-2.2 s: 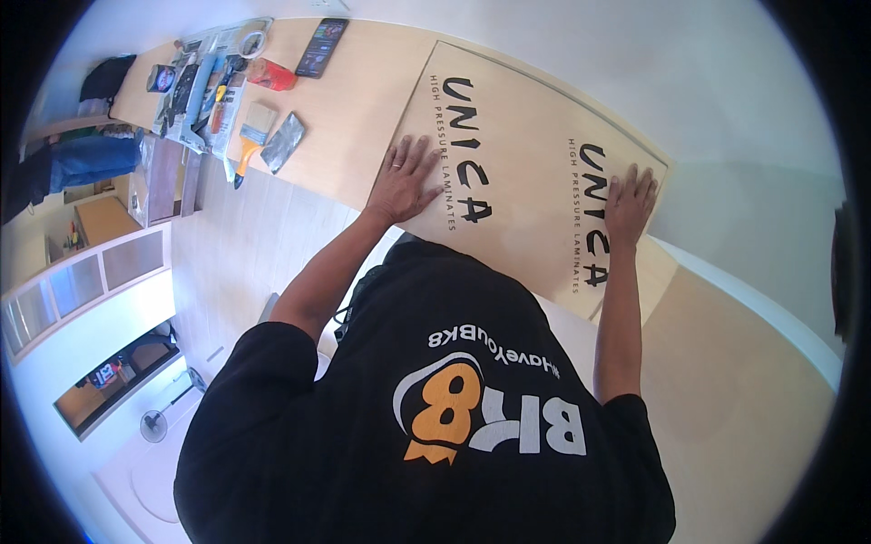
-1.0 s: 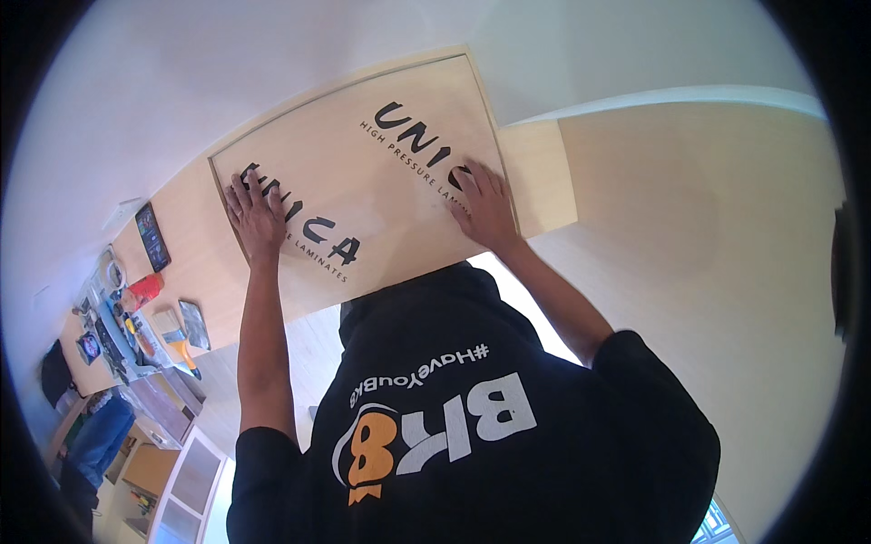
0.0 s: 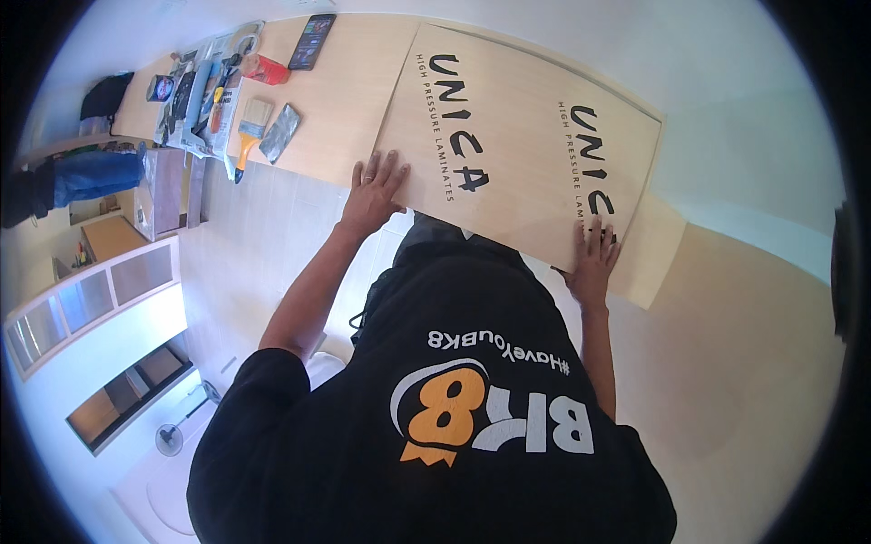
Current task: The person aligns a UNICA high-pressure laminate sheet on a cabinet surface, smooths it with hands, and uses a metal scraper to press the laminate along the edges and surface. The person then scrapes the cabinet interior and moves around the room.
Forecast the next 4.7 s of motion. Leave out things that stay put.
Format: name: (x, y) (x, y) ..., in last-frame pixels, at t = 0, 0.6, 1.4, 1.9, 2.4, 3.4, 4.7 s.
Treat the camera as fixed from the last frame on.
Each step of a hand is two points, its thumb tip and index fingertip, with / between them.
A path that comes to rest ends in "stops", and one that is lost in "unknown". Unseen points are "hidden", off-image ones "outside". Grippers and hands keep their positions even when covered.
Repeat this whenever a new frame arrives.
left hand: (402, 210)/(407, 165) (394, 203)/(390, 179) (372, 179)/(375, 184) (372, 181)/(375, 183) (375, 180)/(380, 182) (358, 178)/(366, 177) (375, 177)/(378, 171)

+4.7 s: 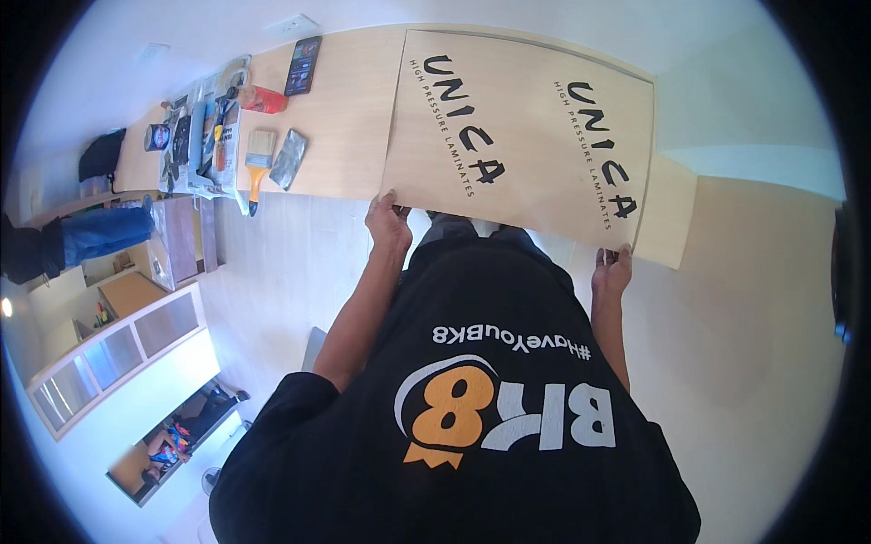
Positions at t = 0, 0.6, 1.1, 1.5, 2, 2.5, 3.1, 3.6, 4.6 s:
left hand: (389, 186)/(390, 181) (356, 199)/(393, 163) (384, 178)/(404, 158) (400, 176)/(397, 164) (400, 179)/(402, 172) (396, 186)/(393, 174) (396, 187)/(394, 175) (403, 188)/(404, 178) (405, 187)/(403, 184)
right hand: (628, 247)/(620, 241) (613, 252)/(607, 257) (611, 246)/(606, 254) (608, 249)/(600, 256) (610, 208)/(623, 191) (607, 186)/(622, 161) (603, 116)/(632, 102) (612, 126)/(641, 113) (656, 163)/(680, 140)

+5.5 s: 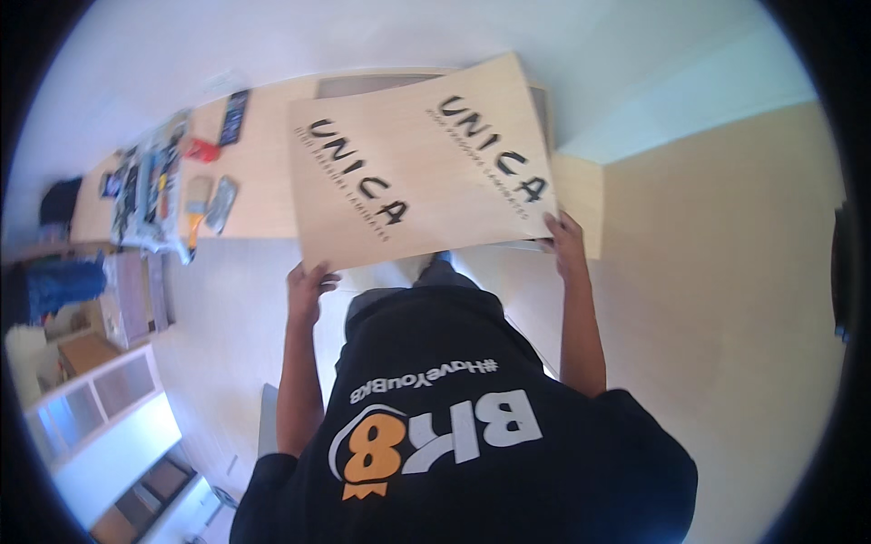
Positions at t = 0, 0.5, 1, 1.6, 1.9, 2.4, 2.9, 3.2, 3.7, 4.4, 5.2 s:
UNICA wood-grain laminate sheet: (423, 166) (420, 164) (443, 143) (332, 197) (338, 197) (343, 186) stops
flat grey rectangular scraper pad: (220, 204) (220, 204) (220, 204) (220, 204) (220, 204) (220, 204) (220, 204) (221, 209) (222, 231) (276, 286) (292, 304)
left hand: (324, 261)/(328, 258) (332, 253)/(332, 243) (372, 298)/(378, 284) (269, 294)/(259, 275) (297, 297)/(304, 283) (313, 288)/(324, 280) (240, 256)/(226, 246) (250, 216)/(228, 198) (230, 245)/(223, 231) (298, 288)/(287, 278) (304, 304)/(293, 290)
right hand: (547, 213)/(545, 207) (538, 218)/(537, 211) (563, 194)/(592, 181) (229, 65)/(240, 52) (225, 141)/(237, 129) (264, 159)/(257, 141) (273, 204)/(266, 179) (271, 204)/(264, 178) (273, 205)/(265, 176) (274, 226)/(263, 196) (270, 229)/(257, 197)

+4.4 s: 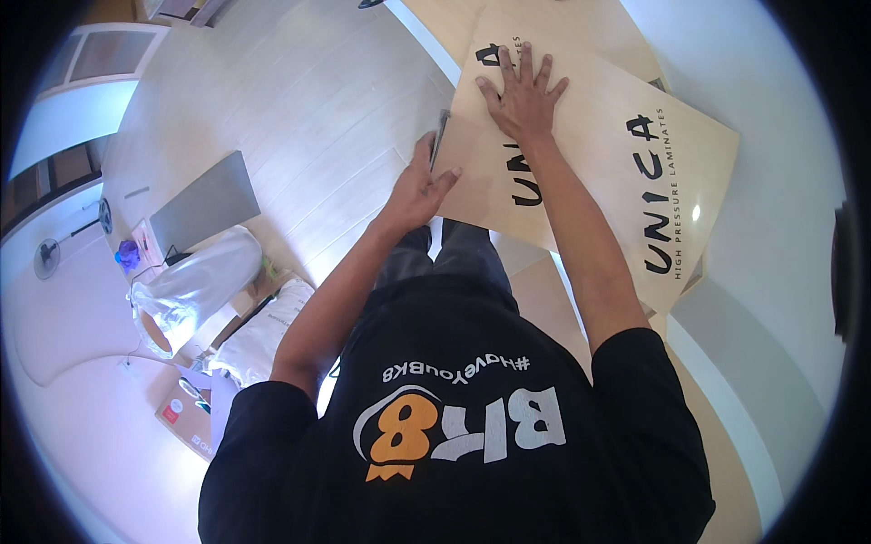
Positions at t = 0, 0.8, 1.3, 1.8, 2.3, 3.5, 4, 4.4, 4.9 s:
flat grey rectangular scraper pad: (438, 141) (437, 179) (428, 185) (446, 75) (442, 58) (458, 178) (459, 213) (458, 166) (454, 138)
left hand: (448, 166)/(437, 137) (437, 186)/(433, 155) (426, 198)/(424, 169) (456, 102)/(442, 77) (452, 78)/(439, 62) (460, 190)/(447, 161) (461, 222)/(447, 192) (457, 189)/(444, 160) (452, 157)/(438, 129)
right hand: (481, 81)/(505, 48) (477, 79)/(503, 44) (478, 83)/(502, 50) (467, 117)/(477, 76) unknown

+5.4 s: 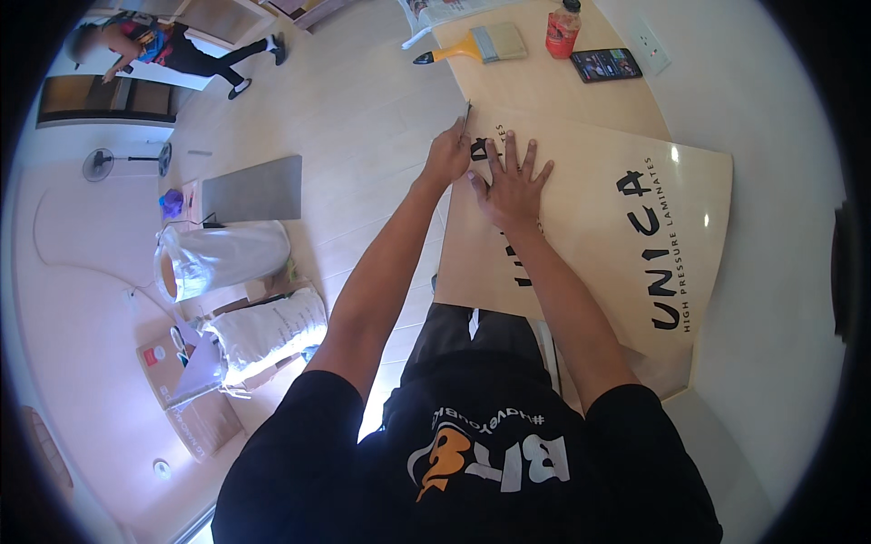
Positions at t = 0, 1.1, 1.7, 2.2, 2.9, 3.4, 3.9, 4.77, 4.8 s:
UNICA wood-grain laminate sheet: (581, 231) (588, 227) (589, 233) (710, 216) (644, 259) (521, 115) (312, 36) (286, 16) (289, 13)
flat grey rectangular scraper pad: (465, 122) (494, 72) (528, 66) stops
left hand: (466, 143)/(460, 127) (479, 60)/(486, 60) (490, 73)/(482, 47) (438, 222)/(450, 211) (488, 170)/(514, 175) (348, 62)/(372, 41) (167, 61)/(181, 46) (190, 122)/(202, 107) (198, 115)/(210, 101)
right hand: (475, 174)/(493, 140) (528, 155)/(555, 111) (572, 144)/(597, 114) unknown

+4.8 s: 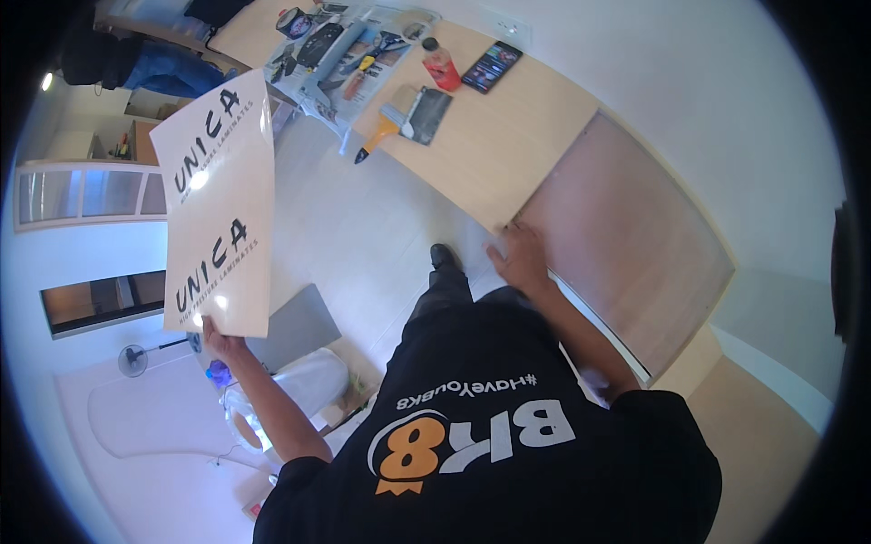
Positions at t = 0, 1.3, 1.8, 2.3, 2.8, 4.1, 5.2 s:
UNICA wood-grain laminate sheet: (218, 201) (303, 73) stops
flat grey rectangular scraper pad: (427, 116) (591, 223) (617, 157) (637, 245) (610, 176) (602, 203) (516, 255)
left hand: (205, 317)/(207, 301) (328, 138)/(344, 128) (502, 150)/(500, 120) (511, 152)/(506, 123) stops
right hand: (488, 246)/(501, 221) (564, 252)/(582, 233) (582, 177)/(600, 161) (597, 251)/(625, 241) (579, 185)/(593, 169) (589, 197)/(610, 179) (506, 249)/(522, 220)

